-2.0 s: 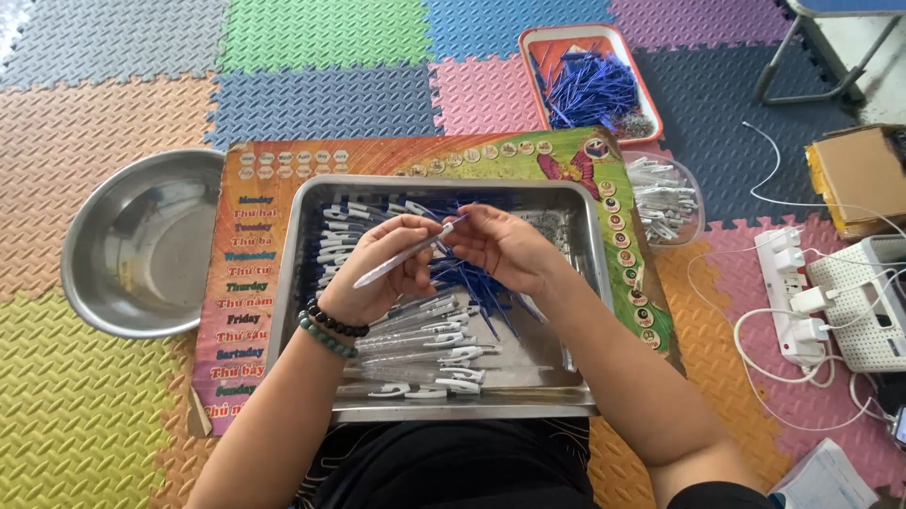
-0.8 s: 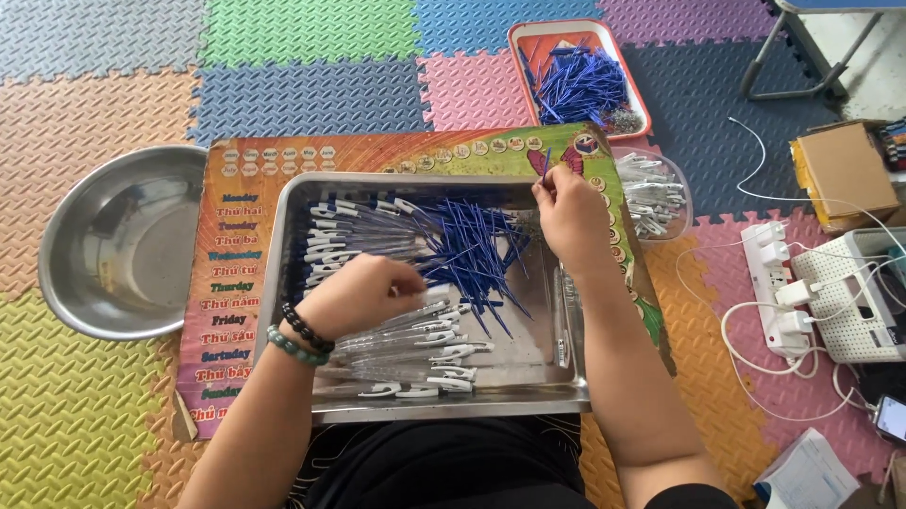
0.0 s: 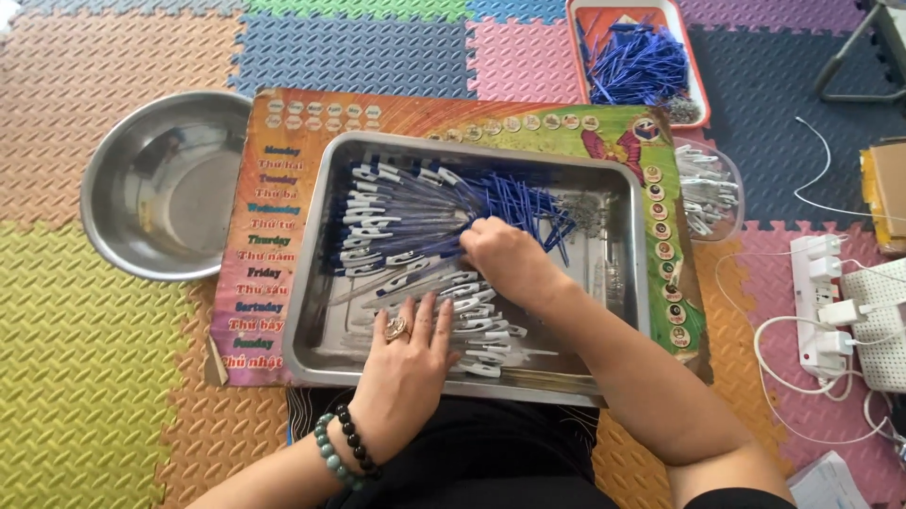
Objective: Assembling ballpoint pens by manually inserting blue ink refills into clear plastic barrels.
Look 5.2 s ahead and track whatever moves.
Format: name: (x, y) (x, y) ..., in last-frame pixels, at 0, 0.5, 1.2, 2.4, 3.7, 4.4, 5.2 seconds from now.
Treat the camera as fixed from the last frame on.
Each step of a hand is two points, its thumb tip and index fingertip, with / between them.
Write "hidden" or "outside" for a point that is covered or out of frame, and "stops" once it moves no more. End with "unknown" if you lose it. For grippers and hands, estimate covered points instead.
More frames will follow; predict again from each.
clear pen barrel with white clip: hidden hidden hidden (449, 221) (474, 218) (476, 222) (492, 243)
blue ink refill: hidden hidden hidden (515, 159) (526, 181) (519, 193) (548, 168)
left hand: (455, 351)/(443, 300) (383, 280)/(394, 277) (404, 287)/(407, 298) (419, 200)/(406, 173) (481, 222)/(473, 169) (482, 224)/(473, 173) (502, 247)/(500, 206)
right hand: (470, 261)/(473, 250) (467, 233)/(474, 231) (465, 226)/(467, 225) (496, 174)/(492, 190) (489, 196)/(495, 190) (479, 211)/(481, 202) (506, 170)/(507, 187)

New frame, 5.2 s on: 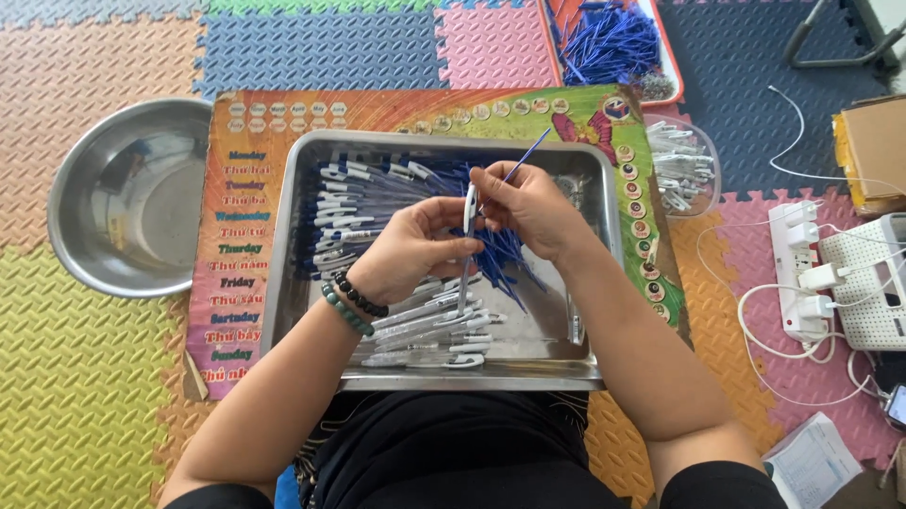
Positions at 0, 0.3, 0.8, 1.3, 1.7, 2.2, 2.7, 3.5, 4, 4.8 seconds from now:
clear pen barrel with white clip: (467, 243) (467, 249) (462, 264) (440, 226) (426, 242) (435, 261) hidden hidden hidden hidden
blue ink refill: (518, 164) (524, 170) (552, 154) (500, 190) (516, 180) (561, 160) (590, 158) hidden hidden hidden
blue ink refill: hidden hidden hidden hidden (469, 193) (523, 163) (579, 143) (572, 150) (506, 165) (455, 185)
left hand: (477, 247)/(474, 205) (475, 251)/(477, 214) (469, 266)/(477, 217) (440, 207)/(454, 201) (435, 209)/(450, 196) (444, 236)/(453, 195) (413, 289)/(416, 274) (376, 280)/(375, 264) (405, 250)/(405, 250) (335, 140)/(355, 139)
right hand: (476, 168)/(479, 186) (478, 173)/(474, 181) (516, 144)/(505, 152) (467, 182)/(455, 211) (498, 159)/(478, 175) (523, 150)/(514, 160) (566, 166)/(566, 174) (543, 164)/(548, 171) (490, 195)/(489, 194) (457, 226)/(463, 220)

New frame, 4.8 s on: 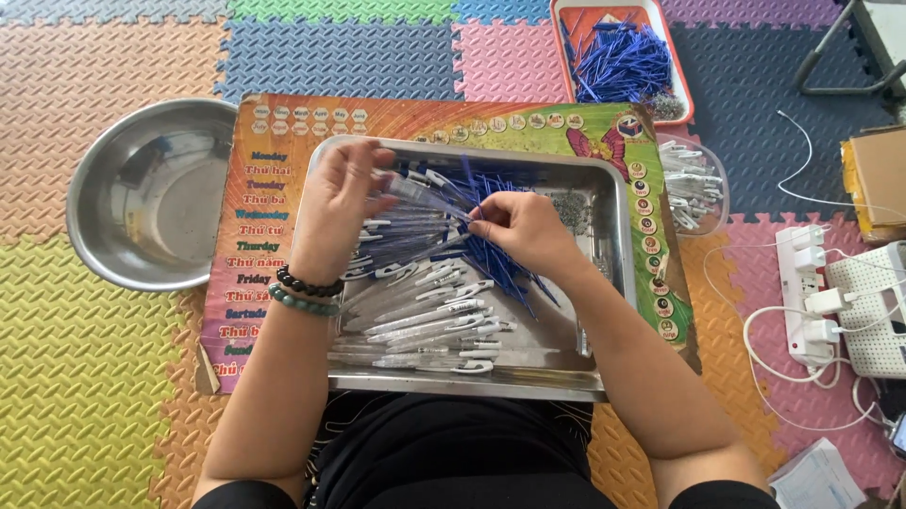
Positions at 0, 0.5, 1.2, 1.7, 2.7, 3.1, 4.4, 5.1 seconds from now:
clear pen barrel with white clip: (422, 195) (444, 227) (462, 233) (462, 234) (477, 260) (482, 291) (448, 272) hidden
blue ink refill: (471, 191) (525, 176) (509, 191) (505, 197) (537, 181) (559, 167) hidden hidden
blue ink refill: hidden hidden hidden hidden hidden hidden (575, 168) (549, 209)
left hand: (358, 143)/(377, 142) (449, 212)/(441, 184) (469, 235)/(456, 180) (468, 233)/(451, 180) (486, 263)/(485, 228) (489, 287)/(499, 252) (459, 263)/(475, 222) (421, 268)/(424, 259)
right hand: (472, 231)/(478, 226) (490, 195)/(489, 191) (471, 212)/(474, 201) (469, 216)/(473, 209) (487, 189)/(487, 198) (531, 152)/(515, 151) (555, 155)/(539, 169) (518, 180)/(515, 196)

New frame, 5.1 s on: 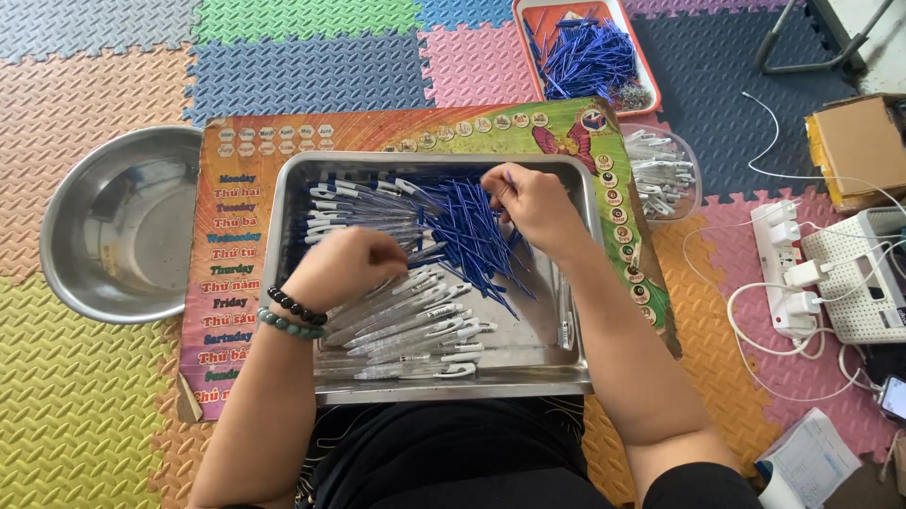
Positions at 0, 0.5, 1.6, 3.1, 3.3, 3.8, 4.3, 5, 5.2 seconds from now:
clear pen barrel with white clip: hidden hidden (413, 202) (431, 237) (431, 237) (433, 238) (427, 238) (441, 261) (443, 260)
blue ink refill: (522, 206) (510, 232) (540, 143) (485, 201) (485, 201) (482, 207) (475, 223) hidden hidden
left hand: (398, 273)/(402, 264) (380, 262)/(383, 257) (385, 218)/(399, 197) (433, 232)/(429, 179) (432, 231)/(429, 180) (433, 230)/(427, 178) (429, 228)/(422, 180) (444, 254)/(450, 213) (446, 255)/(455, 216)
right hand: (487, 179)/(487, 194) (508, 241)/(504, 238) (495, 173)/(495, 169) (438, 218)/(442, 211) (439, 220)/(442, 213) (438, 226)/(441, 217) (431, 221)/(430, 216) (458, 194)/(464, 206) (463, 190)/(462, 196)

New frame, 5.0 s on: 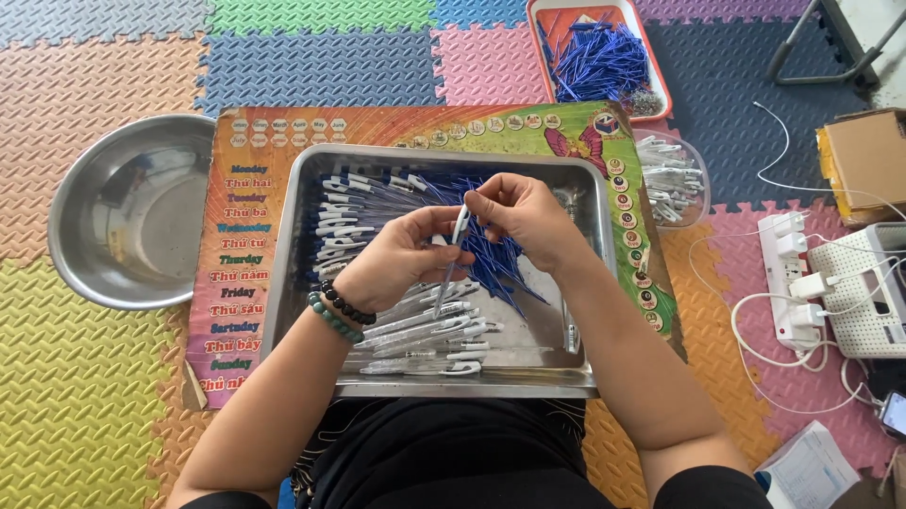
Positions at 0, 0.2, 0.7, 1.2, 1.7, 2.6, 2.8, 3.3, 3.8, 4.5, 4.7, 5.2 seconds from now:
clear pen barrel with white clip: (452, 259) (454, 258) (455, 269) (439, 244) (436, 282) (394, 304) (394, 304) hidden hidden hidden hidden hidden
clear pen barrel with white clip: hidden hidden hidden hidden hidden hidden hidden (394, 239) (442, 227) stops
blue ink refill: hidden hidden hidden hidden (468, 192) (550, 153) (568, 146) (545, 147) (524, 177) (512, 195) (506, 195) (500, 203)
left hand: (455, 252)/(461, 212) (457, 253)/(466, 215) (458, 263)/(470, 212) (434, 220)/(448, 208) (442, 246)/(456, 233) (362, 226)/(364, 217) (354, 257)/(355, 248) (361, 254)/(365, 244) (429, 205)/(428, 182) (445, 229)/(443, 184) stops
right hand: (471, 193)/(476, 205) (476, 189)/(475, 195) (501, 169)/(493, 174) (464, 189)/(446, 224) (468, 202)/(453, 216) (547, 188)/(545, 187) (549, 182)/(545, 181) (509, 177)/(509, 176) (474, 195)/(478, 188) (464, 207)/(468, 197) (457, 213)/(463, 203) (453, 218)/(456, 208)

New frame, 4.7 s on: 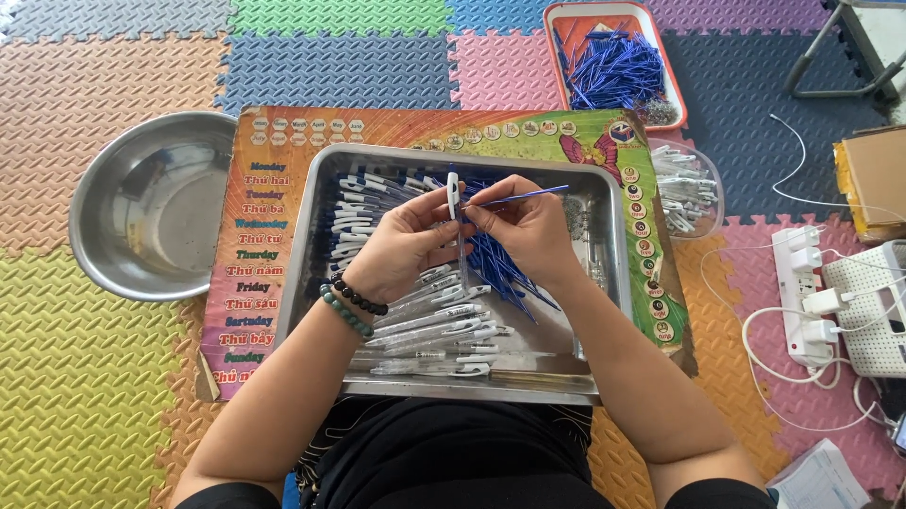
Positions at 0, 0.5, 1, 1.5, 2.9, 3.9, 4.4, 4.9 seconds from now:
clear pen barrel with white clip: (457, 229) (459, 230) (459, 230) (457, 235) (474, 270) stops
blue ink refill: (518, 197) (512, 204) (510, 206) (495, 169) hidden hidden hidden hidden
left hand: (457, 226)/(457, 184) (457, 226)/(457, 184) (461, 228)/(454, 183) (455, 226)/(456, 191) (475, 261)/(484, 230) stops
right hand: (469, 212)/(475, 203) (464, 217)/(468, 208) (462, 219)/(466, 212) (488, 234)/(495, 194) (489, 196)/(500, 210) (498, 196)/(491, 200) (494, 198)/(497, 177) (489, 190)/(495, 205)

